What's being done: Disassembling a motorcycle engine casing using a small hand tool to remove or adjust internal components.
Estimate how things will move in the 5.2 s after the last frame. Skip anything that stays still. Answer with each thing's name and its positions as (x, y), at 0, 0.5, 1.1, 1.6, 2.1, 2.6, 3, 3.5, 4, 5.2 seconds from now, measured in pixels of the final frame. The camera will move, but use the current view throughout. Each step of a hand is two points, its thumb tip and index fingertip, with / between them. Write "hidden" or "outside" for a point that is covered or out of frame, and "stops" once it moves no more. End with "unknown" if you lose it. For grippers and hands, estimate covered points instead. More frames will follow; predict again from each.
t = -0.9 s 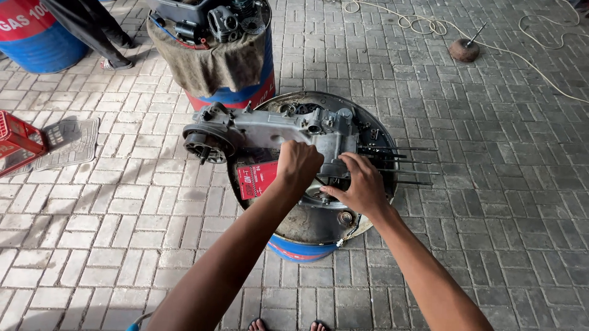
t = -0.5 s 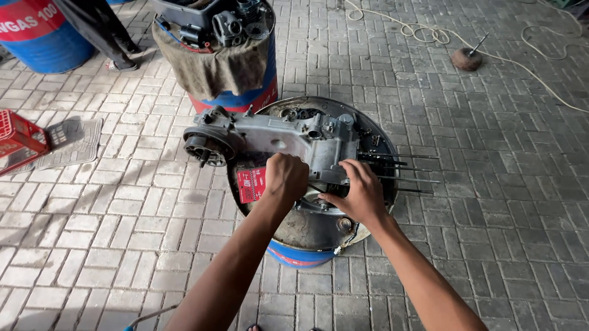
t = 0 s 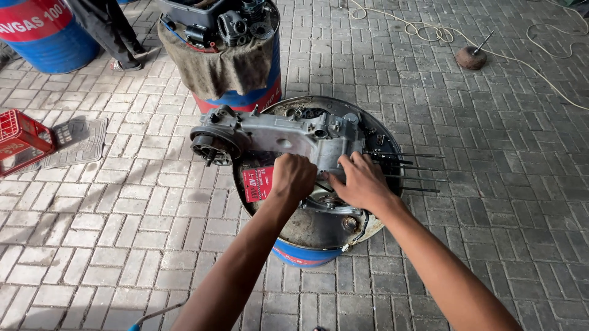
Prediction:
small metal hand tool: (321, 187) (321, 188) hidden hidden hidden (316, 183) hidden hidden hidden (306, 180)
left hand: (302, 176)/(299, 184) (302, 174)/(300, 183) (304, 174)/(301, 183) (304, 180)/(301, 189) (305, 173)/(301, 182) (301, 174)/(299, 182) (310, 177)/(304, 190) (305, 172)/(303, 178) (306, 174)/(304, 181) (302, 188)/(294, 179)
right hand: (325, 174)/(339, 171) (382, 192)/(379, 166) (379, 180)/(380, 156) (378, 183)/(380, 161) (377, 182)/(379, 162) (378, 176)/(378, 158) (377, 181)/(379, 161) (379, 175)/(379, 156) (378, 171)/(380, 158) (380, 176)/(385, 154)

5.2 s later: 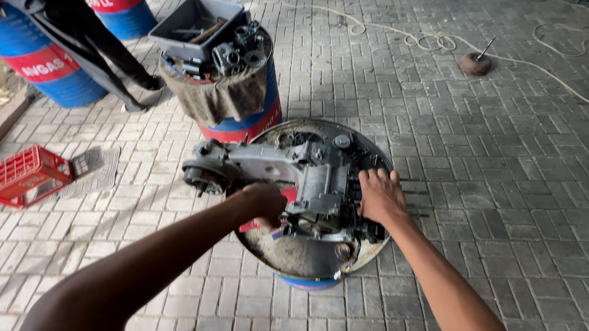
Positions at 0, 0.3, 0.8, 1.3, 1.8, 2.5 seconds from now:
left hand: (280, 223)/(275, 213) (281, 219)/(273, 215) (281, 218)/(275, 216) (281, 217)/(274, 217) (283, 215)/(276, 214) (272, 208)/(274, 209)

